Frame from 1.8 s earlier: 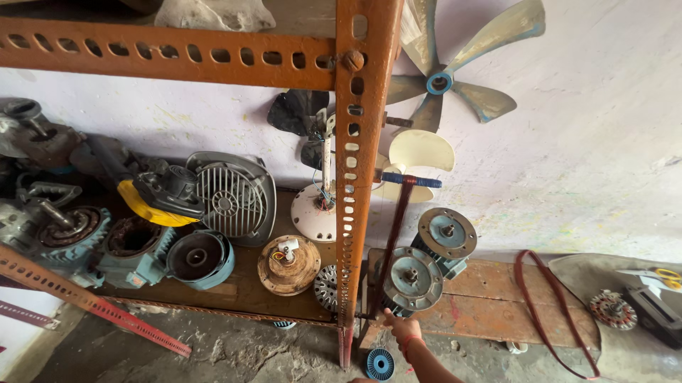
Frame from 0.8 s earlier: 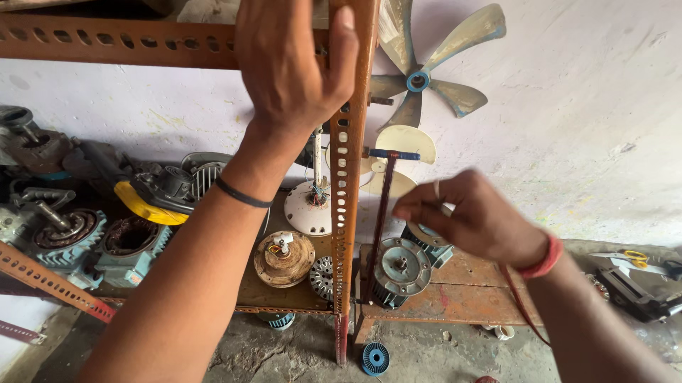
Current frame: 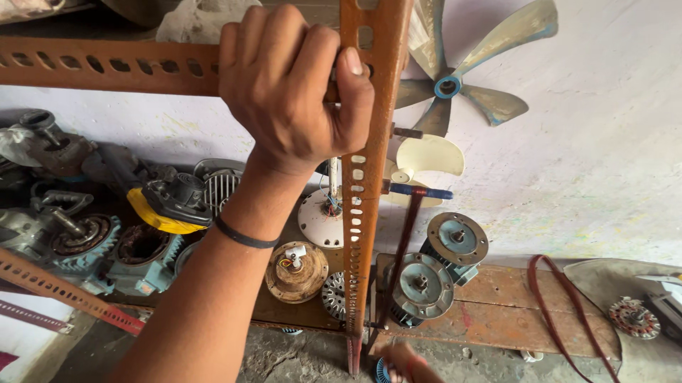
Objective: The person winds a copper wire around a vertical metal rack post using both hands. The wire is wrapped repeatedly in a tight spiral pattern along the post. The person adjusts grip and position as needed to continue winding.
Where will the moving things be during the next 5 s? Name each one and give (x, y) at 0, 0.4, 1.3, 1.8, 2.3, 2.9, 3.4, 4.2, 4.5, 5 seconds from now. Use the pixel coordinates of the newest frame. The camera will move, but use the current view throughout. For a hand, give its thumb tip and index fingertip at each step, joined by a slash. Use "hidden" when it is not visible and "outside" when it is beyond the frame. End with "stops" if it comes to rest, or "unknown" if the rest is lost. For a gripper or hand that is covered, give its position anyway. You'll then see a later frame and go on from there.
copper winding wire: (401, 255) (401, 252) (398, 252) (397, 256) (397, 285) (397, 255) (394, 257) (384, 309) (383, 295) (395, 249)
left hand: (349, 53)/(327, 67) (345, 61)/(326, 74) (337, 61)/(334, 58) (337, 62)/(323, 67) (337, 67)/(319, 85) (330, 74)/(314, 79) (322, 90)/(308, 86) outside outside outside
right hand: (383, 358)/(374, 350) (395, 350)/(383, 352) (401, 273)/(393, 263) (373, 364)/(370, 373) (409, 339)/(406, 335) (389, 292)/(393, 293) (361, 366)/(360, 376) outside (418, 216)/(416, 221) (396, 298)/(391, 297)

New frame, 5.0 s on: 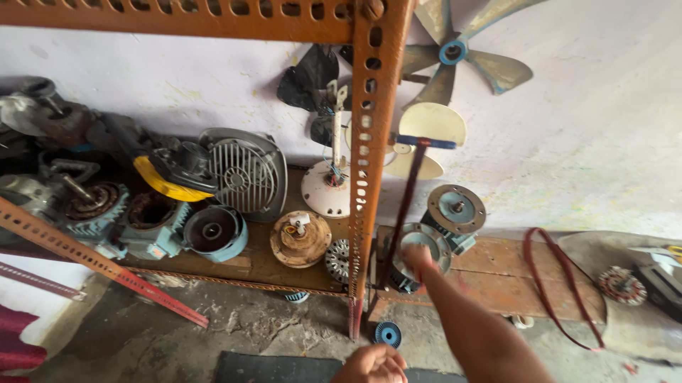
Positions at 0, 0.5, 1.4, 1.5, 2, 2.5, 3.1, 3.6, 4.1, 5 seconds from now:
left hand: (394, 379)/(398, 370) (415, 377)/(398, 349) (423, 379)/(406, 380) (414, 379)/(397, 379) (383, 359)/(377, 361) (441, 359)/(427, 359) (408, 367)/(395, 362) (417, 356)/(402, 330) (432, 357)/(433, 348) (404, 379)/(406, 372)
right hand: (402, 259)/(398, 258) (377, 320)/(373, 326) (416, 140)/(414, 146) (406, 202)/(402, 204) (371, 317)/(365, 324) (405, 267)/(419, 276) (394, 256)/(393, 261) (381, 303)/(373, 310) (421, 231)/(436, 245) (376, 304)/(373, 309)

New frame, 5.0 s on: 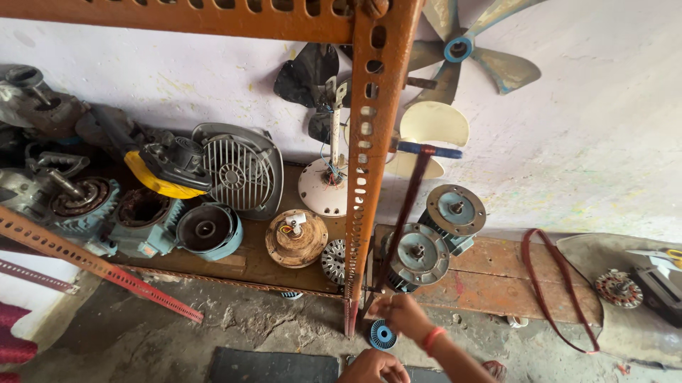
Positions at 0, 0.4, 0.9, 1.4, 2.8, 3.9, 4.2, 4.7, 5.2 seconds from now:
copper winding wire: (402, 219) (406, 247) (398, 221) (399, 220) (400, 224) (400, 224) (397, 225) (397, 239) (397, 225)
left hand: outside/(405, 380) outside/(422, 382) outside/(411, 380) (390, 365)/(390, 370) (350, 188)/(359, 190) (347, 190)/(357, 193) (347, 190)/(359, 194) (346, 195)/(359, 203) (344, 190)/(356, 192)
right hand: (375, 308)/(372, 313) (438, 257)/(458, 271) (394, 189)/(396, 199) (374, 314)/(371, 323) (364, 329)/(367, 340) (382, 261)/(384, 261) (374, 342)/(368, 345) (438, 176)/(452, 187) (386, 286)/(381, 286)

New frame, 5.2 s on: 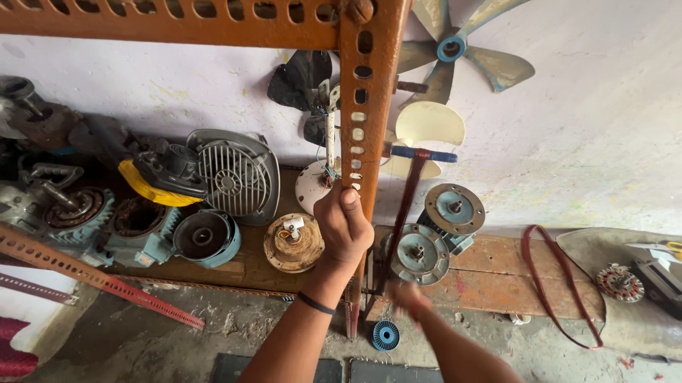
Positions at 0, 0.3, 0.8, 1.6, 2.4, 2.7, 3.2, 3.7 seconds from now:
copper winding wire: (400, 223) (401, 222) (402, 244) (399, 226) (395, 228) (396, 227) (393, 240) (393, 229)
left hand: (349, 189)/(360, 191) (350, 190)/(361, 194) (347, 195)/(359, 204) (344, 192)/(356, 195) (342, 195)/(355, 199) (341, 191)/(354, 190) (338, 199)/(351, 208) (336, 198)/(350, 202)
right hand: (391, 285)/(385, 286) (385, 350)/(380, 356) (442, 174)/(455, 183) (380, 337)/(382, 345) (404, 166)/(403, 170) (379, 297)/(378, 305) (412, 308)/(409, 306) (400, 161)/(398, 165)

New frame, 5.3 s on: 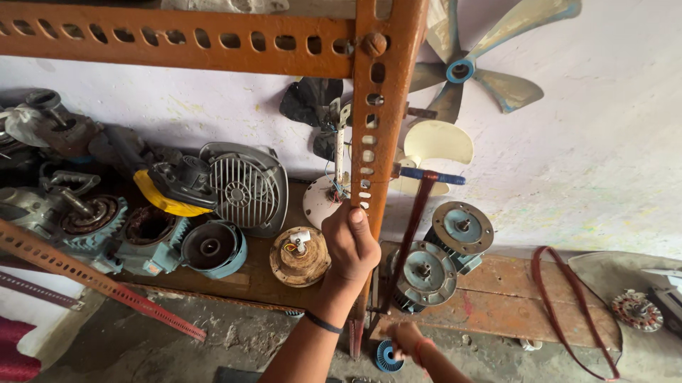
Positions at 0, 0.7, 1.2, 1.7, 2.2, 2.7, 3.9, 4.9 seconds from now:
copper winding wire: (407, 243) (409, 262) (404, 243) (403, 237) (401, 239) (401, 248) (403, 251) (400, 256)
left hand: (355, 207)/(367, 210) (354, 212)/(365, 223) (355, 209)/(366, 211) (354, 211)/(365, 214) (347, 294)/(347, 279) outside (356, 221)/(360, 223) (354, 220)/(360, 224)
right hand: (383, 329)/(385, 335) (446, 201)/(450, 208) (393, 281)/(396, 292) (372, 355)/(377, 367) outside (349, 381)/(346, 382) outside (459, 157)/(465, 156)

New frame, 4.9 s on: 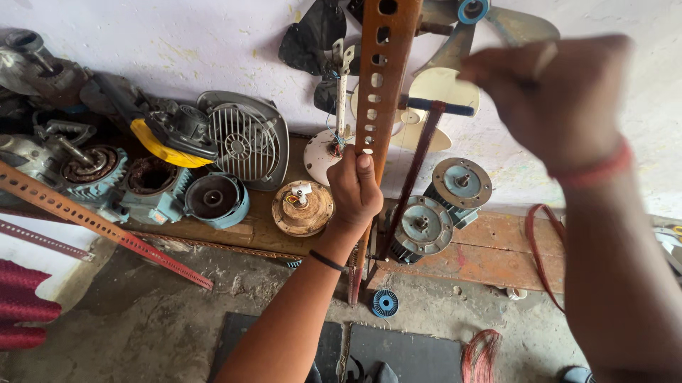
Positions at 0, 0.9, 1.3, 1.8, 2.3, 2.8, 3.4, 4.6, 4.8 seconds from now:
right hand: (477, 79)/(483, 78) (379, 267)/(379, 272) (389, 279)/(384, 286) (370, 287)/(370, 297) (409, 260)/(399, 261) (436, 82)/(435, 83) (374, 300)/(374, 311) (378, 286)/(374, 290) (391, 281)/(379, 282)

